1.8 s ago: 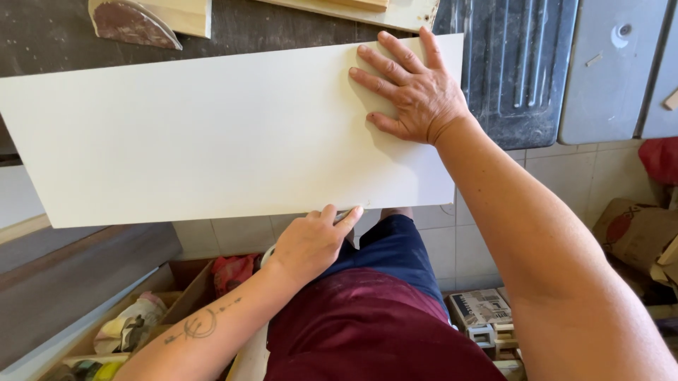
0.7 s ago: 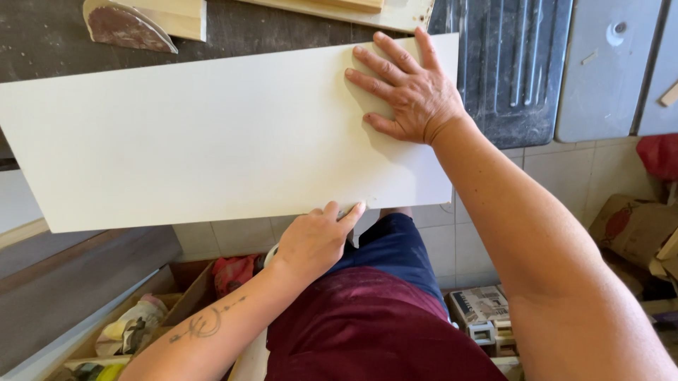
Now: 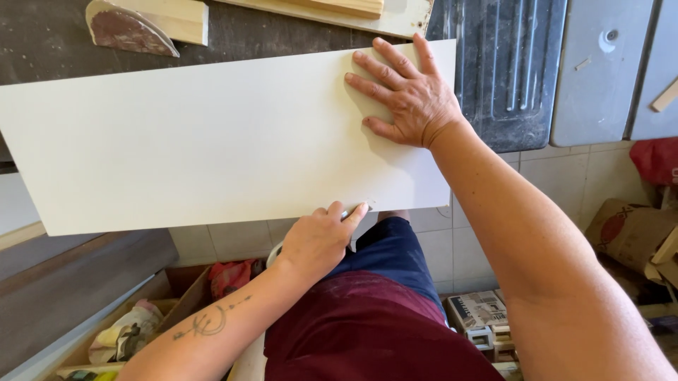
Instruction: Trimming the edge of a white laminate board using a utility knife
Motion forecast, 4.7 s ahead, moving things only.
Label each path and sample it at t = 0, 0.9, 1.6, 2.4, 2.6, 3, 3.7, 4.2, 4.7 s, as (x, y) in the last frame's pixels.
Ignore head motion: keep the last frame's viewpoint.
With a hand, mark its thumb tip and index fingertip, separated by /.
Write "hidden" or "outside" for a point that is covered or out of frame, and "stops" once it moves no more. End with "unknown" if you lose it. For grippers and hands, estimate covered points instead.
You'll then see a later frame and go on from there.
white and black utility knife: (320, 231) (309, 228) (335, 219) (306, 216) (332, 213) (330, 214) (335, 215) (358, 210) (380, 211)
left hand: (334, 231)/(364, 205) (330, 227)/(359, 209) (356, 217)/(383, 202) (325, 217)/(359, 211) (357, 217)/(381, 211) (350, 219)/(382, 211) (358, 218)/(385, 211) (380, 216)/(410, 205) (404, 218)/(428, 209)
right hand: (364, 122)/(346, 74) (363, 122)/(346, 75) (363, 122)/(347, 73) (416, 125)/(410, 72) (418, 116)/(406, 68) (423, 113)/(409, 68) stops

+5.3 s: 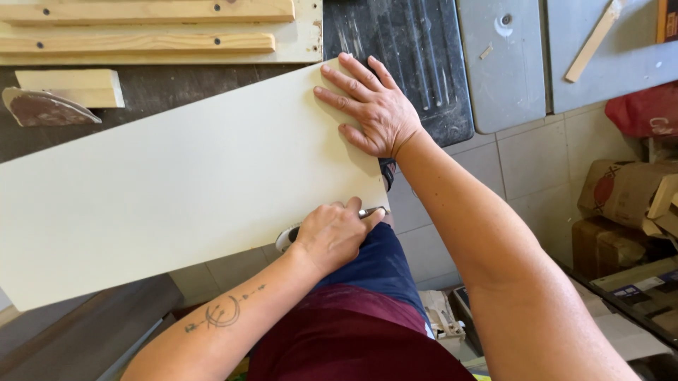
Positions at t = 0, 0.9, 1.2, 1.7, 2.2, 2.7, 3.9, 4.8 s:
white and black utility knife: (332, 224) (332, 227) (328, 227) (335, 226) (335, 230) (327, 231) (331, 230) (271, 263)
left hand: (365, 224)/(378, 214) (356, 227)/(382, 215) (354, 228)/(379, 215) (358, 226)/(383, 212) (358, 229)/(384, 209) (351, 231)/(375, 217) (353, 232)/(379, 214) (297, 253)/(323, 234)
right hand: (338, 127)/(316, 89) (339, 127)/(316, 87) (338, 128)/(316, 88) (338, 127)/(315, 88) (338, 126)/(315, 87) (339, 126)/(316, 87) (337, 126)/(314, 87) (371, 169)/(386, 171)

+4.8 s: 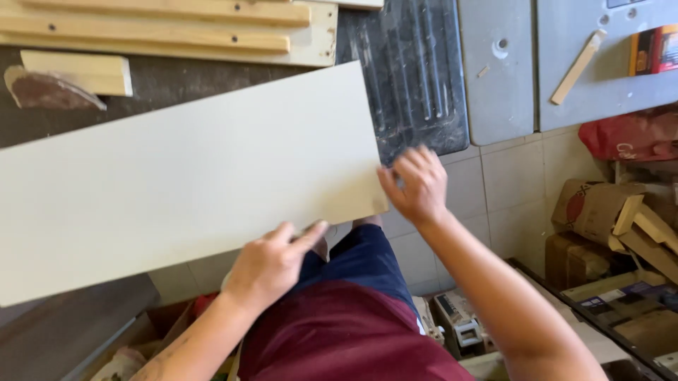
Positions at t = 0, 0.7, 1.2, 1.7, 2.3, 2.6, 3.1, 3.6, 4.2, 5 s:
white and black utility knife: (273, 257) (259, 283) (263, 296) (272, 304) (225, 335) (210, 346) (186, 299) (170, 272) (181, 263) (189, 262)
left hand: (299, 248)/(326, 231) (284, 272)/(298, 247) (282, 280)/(289, 254) (289, 285)/(289, 257) (250, 316)/(242, 287) (230, 327)/(222, 297) (204, 287)/(228, 267) (187, 269)/(225, 263) (207, 263)/(235, 259) (214, 262)/(241, 259)
right hand: (375, 171)/(388, 174) (392, 209)/(396, 215) (387, 217)/(396, 206) (420, 186)/(415, 189) (309, 261)/(294, 246) (275, 266)/(249, 253) (236, 170)/(207, 145) (229, 173)/(202, 148) (231, 172)/(198, 144) (230, 172)/(197, 143)

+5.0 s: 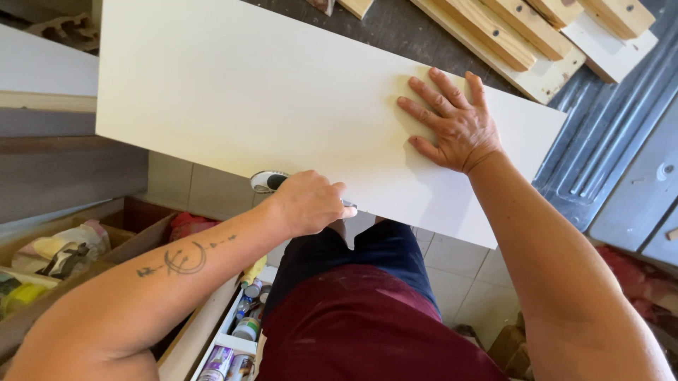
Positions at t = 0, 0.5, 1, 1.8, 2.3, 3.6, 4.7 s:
white and black utility knife: (304, 193) (317, 192) (317, 193) (321, 193) (326, 194) (279, 183) (324, 199)
left hand: (331, 207)/(350, 216) (341, 206)/(364, 218) (345, 207)/(365, 217) (348, 207)/(368, 216) (356, 208)/(372, 219) (306, 177)/(343, 170) (369, 219)/(345, 208)
right hand: (410, 139)/(400, 97) (411, 138)/(400, 96) (409, 139)/(400, 97) (410, 138)/(401, 97) (411, 139)/(401, 96) (396, 187)/(403, 141) (439, 171)/(467, 131)

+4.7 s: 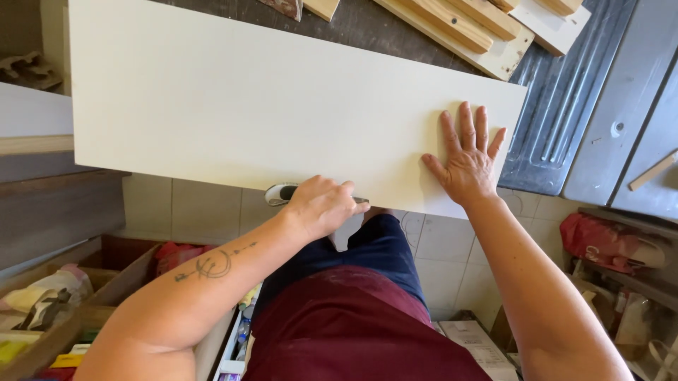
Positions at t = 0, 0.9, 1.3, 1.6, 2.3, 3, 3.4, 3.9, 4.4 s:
white and black utility knife: (317, 197) (330, 196) (353, 201) (283, 255) (224, 270) (104, 172) (143, 171) (136, 168) (163, 169)
left hand: (363, 210)/(338, 203) (382, 209)/(355, 204) (405, 219)/(382, 212) (312, 258)/(332, 236) (257, 259)/(269, 235) (134, 173)/(177, 179) (164, 171)/(206, 184) (162, 169)/(202, 179) (183, 175)/(222, 183)
right hand: (422, 155)/(442, 114) (422, 156)/(442, 114) (422, 155)/(443, 113) (362, 233)/(365, 190) (349, 181)/(343, 161) (354, 106)/(395, 68) (358, 106)/(398, 72) stops

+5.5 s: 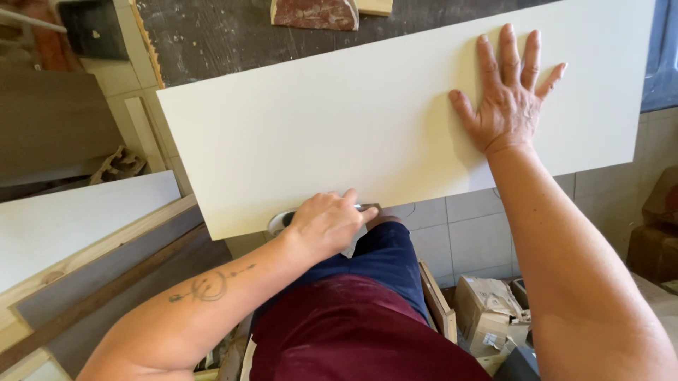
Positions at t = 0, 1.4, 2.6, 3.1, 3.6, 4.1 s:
white and black utility knife: (323, 215) (319, 217) (381, 204) (428, 199) (281, 297) (197, 266)
left hand: (347, 216)/(374, 212) (340, 220)/(375, 212) (414, 208)/(430, 206) (461, 200)/(471, 195) (307, 290)/(321, 269) (221, 259)/(244, 247)
right hand: (452, 92)/(483, 35) (456, 89)/(486, 34) (452, 92)/(482, 37) (452, 91)/(484, 35) (355, 256)/(357, 209) (377, 209)/(364, 189)

